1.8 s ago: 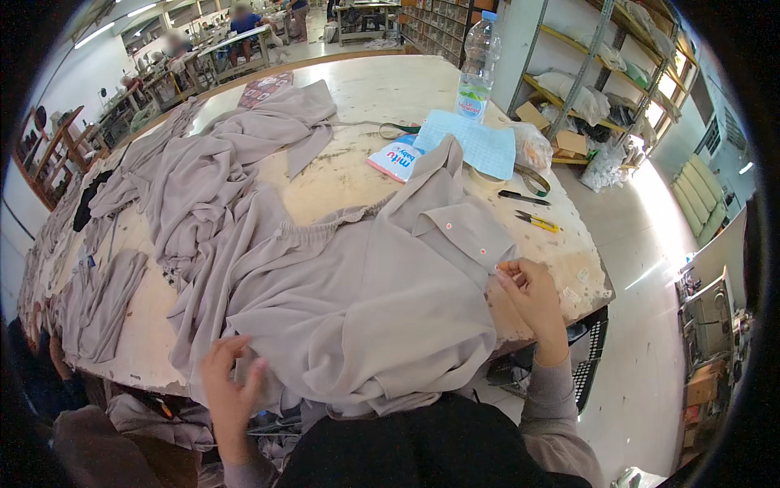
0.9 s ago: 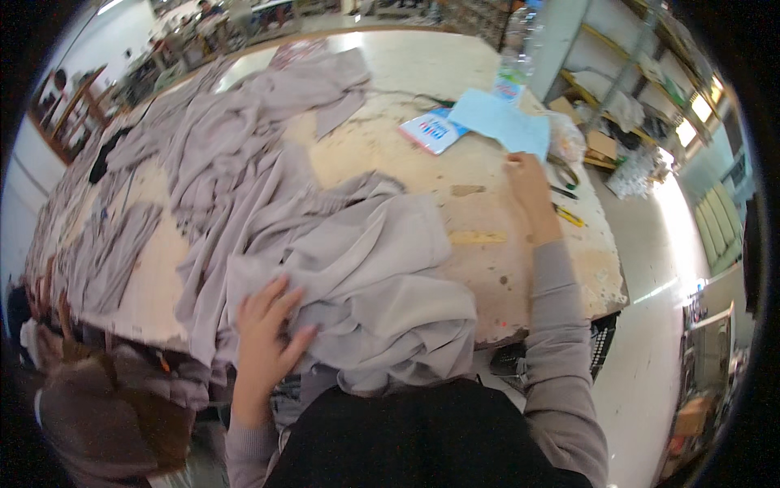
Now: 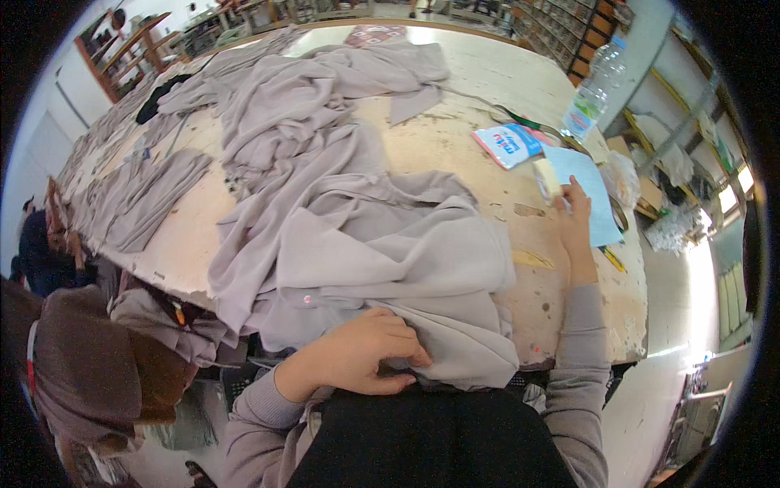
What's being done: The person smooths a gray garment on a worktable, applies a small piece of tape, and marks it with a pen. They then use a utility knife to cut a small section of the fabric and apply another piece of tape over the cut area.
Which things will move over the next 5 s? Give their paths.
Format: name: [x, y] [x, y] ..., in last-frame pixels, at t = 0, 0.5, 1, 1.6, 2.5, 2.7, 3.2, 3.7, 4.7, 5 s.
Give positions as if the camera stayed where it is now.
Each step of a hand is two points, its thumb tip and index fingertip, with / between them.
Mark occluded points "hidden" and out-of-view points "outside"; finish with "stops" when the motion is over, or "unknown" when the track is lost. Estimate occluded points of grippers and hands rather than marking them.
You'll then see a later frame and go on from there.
gray garment: [390, 268] [392, 271] [410, 283] [418, 255] [410, 263] [435, 249] stops
roll of masking tape: [547, 181] [544, 217] [580, 169] [556, 149] [497, 194] [491, 206] [469, 251] [467, 247] [437, 214] [433, 215]
light blue sheet with red stickers: [586, 195] [592, 199] [592, 199] [592, 199] [592, 199] [592, 199] [592, 199] [592, 199] [611, 114] [570, 156]
left hand: [405, 380]/[417, 370] [301, 266]/[292, 254] [298, 418]/[323, 383] [321, 289]/[312, 297] [386, 252]/[385, 212] [413, 219]/[407, 181] [450, 248]/[454, 264] [439, 248]/[451, 260] [411, 214]/[420, 223] [409, 215]/[415, 225]
right hand: [557, 193]/[561, 191] [557, 208]/[562, 187] [551, 203]/[553, 196] [519, 176]/[522, 151] [465, 219]/[465, 198] [513, 194]/[511, 167] [488, 220]/[473, 237] [487, 213]/[481, 229] [634, 150]/[638, 143] [578, 164]/[581, 163]

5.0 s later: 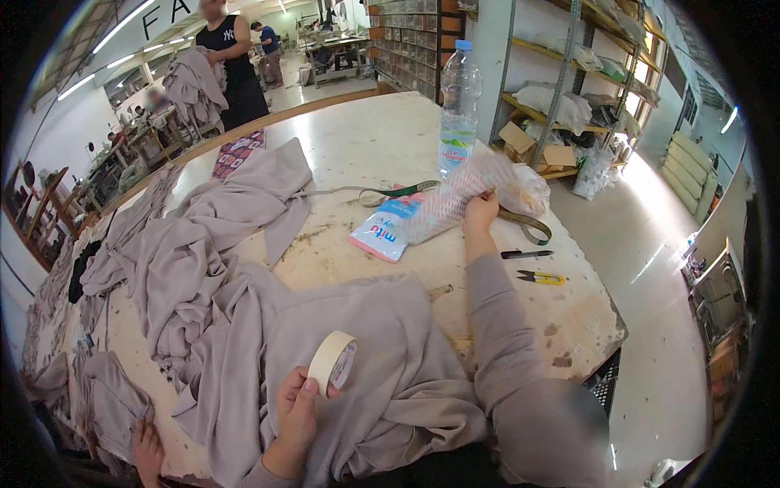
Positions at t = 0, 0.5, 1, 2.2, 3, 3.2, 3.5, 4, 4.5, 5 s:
roll of masking tape: [333, 362] [334, 364] hidden [332, 361] [316, 364] [317, 366] [263, 364] [228, 353] stops
light blue sheet with red stickers: [461, 195] [472, 247] [457, 141] [452, 168] [415, 198] [414, 194] [329, 213] [289, 310] [285, 299] [302, 324]
right hand: [474, 193]/[477, 189] [476, 200]/[457, 205] [459, 179]/[458, 185] [477, 190]/[490, 181] [408, 238]/[400, 219] [402, 228]/[397, 214] [373, 207]/[360, 205] [330, 284]/[332, 239] [343, 292]/[324, 267] [333, 302]/[319, 286]

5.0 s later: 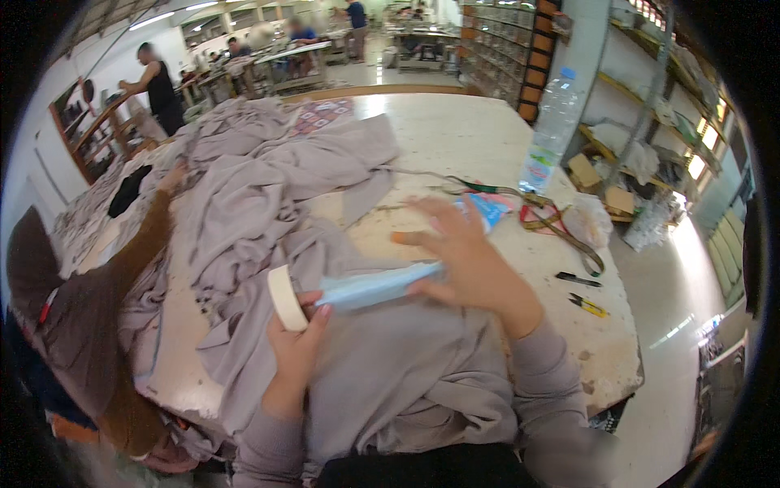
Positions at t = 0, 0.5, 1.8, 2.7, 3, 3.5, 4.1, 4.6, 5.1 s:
roll of masking tape: [289, 298] [309, 305] [324, 312] [351, 322] [389, 352] [434, 356] [424, 391] [433, 364] [434, 375]
light blue sheet with red stickers: [380, 285] [519, 199] [529, 214] stops
left hand: [325, 308]/[314, 297] [324, 301]/[321, 284] [347, 319]/[338, 300] [354, 327]/[368, 313] [365, 335]/[407, 353] [409, 371]/[427, 365] [416, 383]/[434, 387] [411, 381]/[427, 377] [412, 389]/[433, 382]
right hand: [417, 272]/[410, 253] [536, 198]/[549, 195] [632, 359]/[651, 338] [616, 332]/[624, 319] [482, 313]/[476, 309] [455, 311]/[436, 333] [424, 368]/[433, 371] [457, 313]/[439, 333] [465, 321]/[447, 359]

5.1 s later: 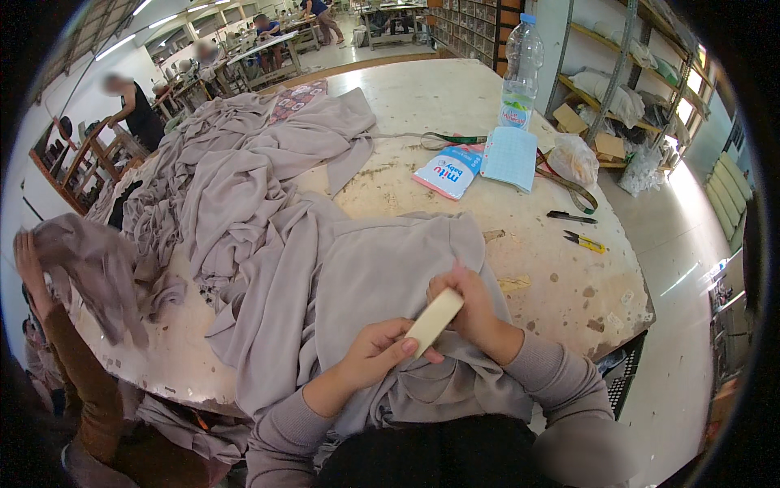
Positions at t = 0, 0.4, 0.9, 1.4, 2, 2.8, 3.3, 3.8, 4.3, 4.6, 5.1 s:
gray garment: [392, 303] [392, 303] [392, 303] [392, 303] [392, 303] [392, 303] [392, 303] [392, 303] [392, 303] [408, 332] [409, 329]
roll of masking tape: [433, 321] [429, 326] [426, 329] [429, 334] [381, 300] [379, 306] [317, 303] [509, 170] stops
small strip of masking tape: hidden hidden hidden hidden hidden hidden hidden hidden [398, 288] [442, 304] [396, 322]
left hand: [412, 337]/[433, 328] [409, 338]/[432, 331] [402, 344]/[428, 349] [404, 351]/[433, 350] [396, 343]/[405, 330] [377, 330]/[379, 332] [279, 319]/[315, 337] [350, 379]/[340, 341] [397, 420]/[395, 376] [381, 417]/[378, 379] [431, 396]/[408, 342]
right hand: [456, 262]/[445, 304] [438, 285]/[442, 306] [432, 298]/[440, 313] [438, 304]/[444, 318] [417, 314]/[411, 289] [404, 333]/[391, 310] [486, 252]/[481, 215] [510, 185]/[511, 169] [420, 328]/[415, 272] [456, 309]/[451, 253] [398, 319]/[369, 267]

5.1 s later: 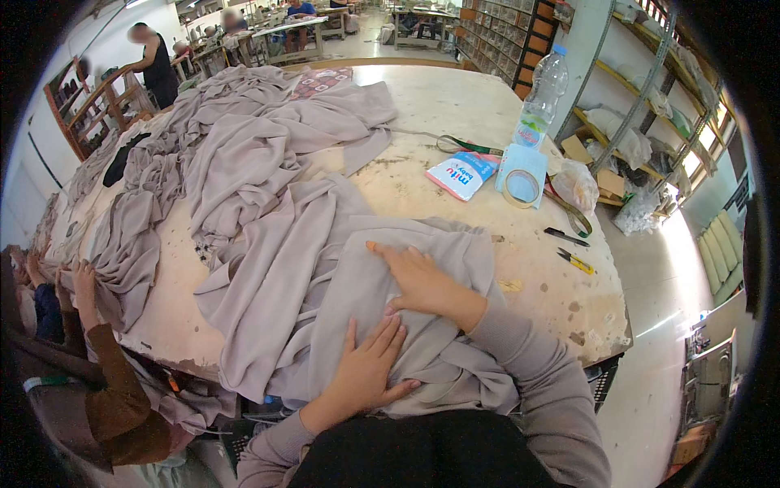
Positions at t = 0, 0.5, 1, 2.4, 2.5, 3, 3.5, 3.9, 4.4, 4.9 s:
black pen: [565, 237] [565, 237] [565, 237] [565, 237] [565, 237] [565, 237] [565, 237] [539, 228] [560, 213] [565, 213]
left hand: [417, 382]/[401, 326] [385, 383]/[385, 337] outside/[446, 482] [352, 412]/[352, 399] [306, 436]/[303, 425] outside/[435, 462] outside/[439, 468] outside/[440, 480] outside/[444, 483] outside/[463, 477]
right hand: [393, 303]/[374, 249] [494, 226]/[489, 203] [546, 230]/[540, 222] [541, 230]/[534, 220] [541, 230]/[533, 221] [539, 229]/[531, 221] [537, 229]/[530, 221] [538, 227]/[534, 216] [554, 210]/[557, 207] [560, 210]/[562, 206]

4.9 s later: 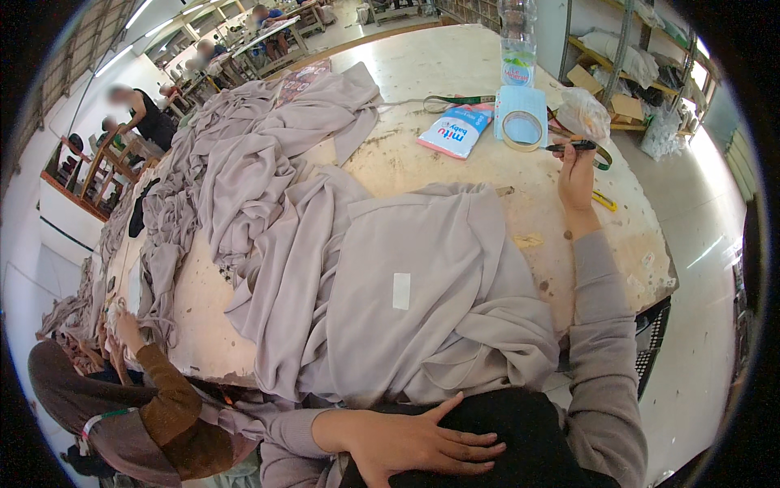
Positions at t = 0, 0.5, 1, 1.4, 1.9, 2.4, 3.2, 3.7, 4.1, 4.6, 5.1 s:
black pen: [572, 146] [565, 169] [437, 248] [425, 261] [427, 259] [427, 253] [427, 254] [426, 255] [434, 246] [427, 249] [428, 246]
left hand: outside/[487, 463] [391, 310]/[388, 281] [408, 317]/[401, 283] stops
right hand: [568, 145]/[570, 140] [537, 151]/[531, 150] [399, 280]/[419, 277] [402, 289]/[417, 284] [403, 287]/[417, 281] [400, 278]/[419, 274] [400, 281]/[416, 277] [400, 280]/[418, 274] [401, 273]/[419, 269] [404, 274]/[418, 268] [403, 269]/[421, 263]

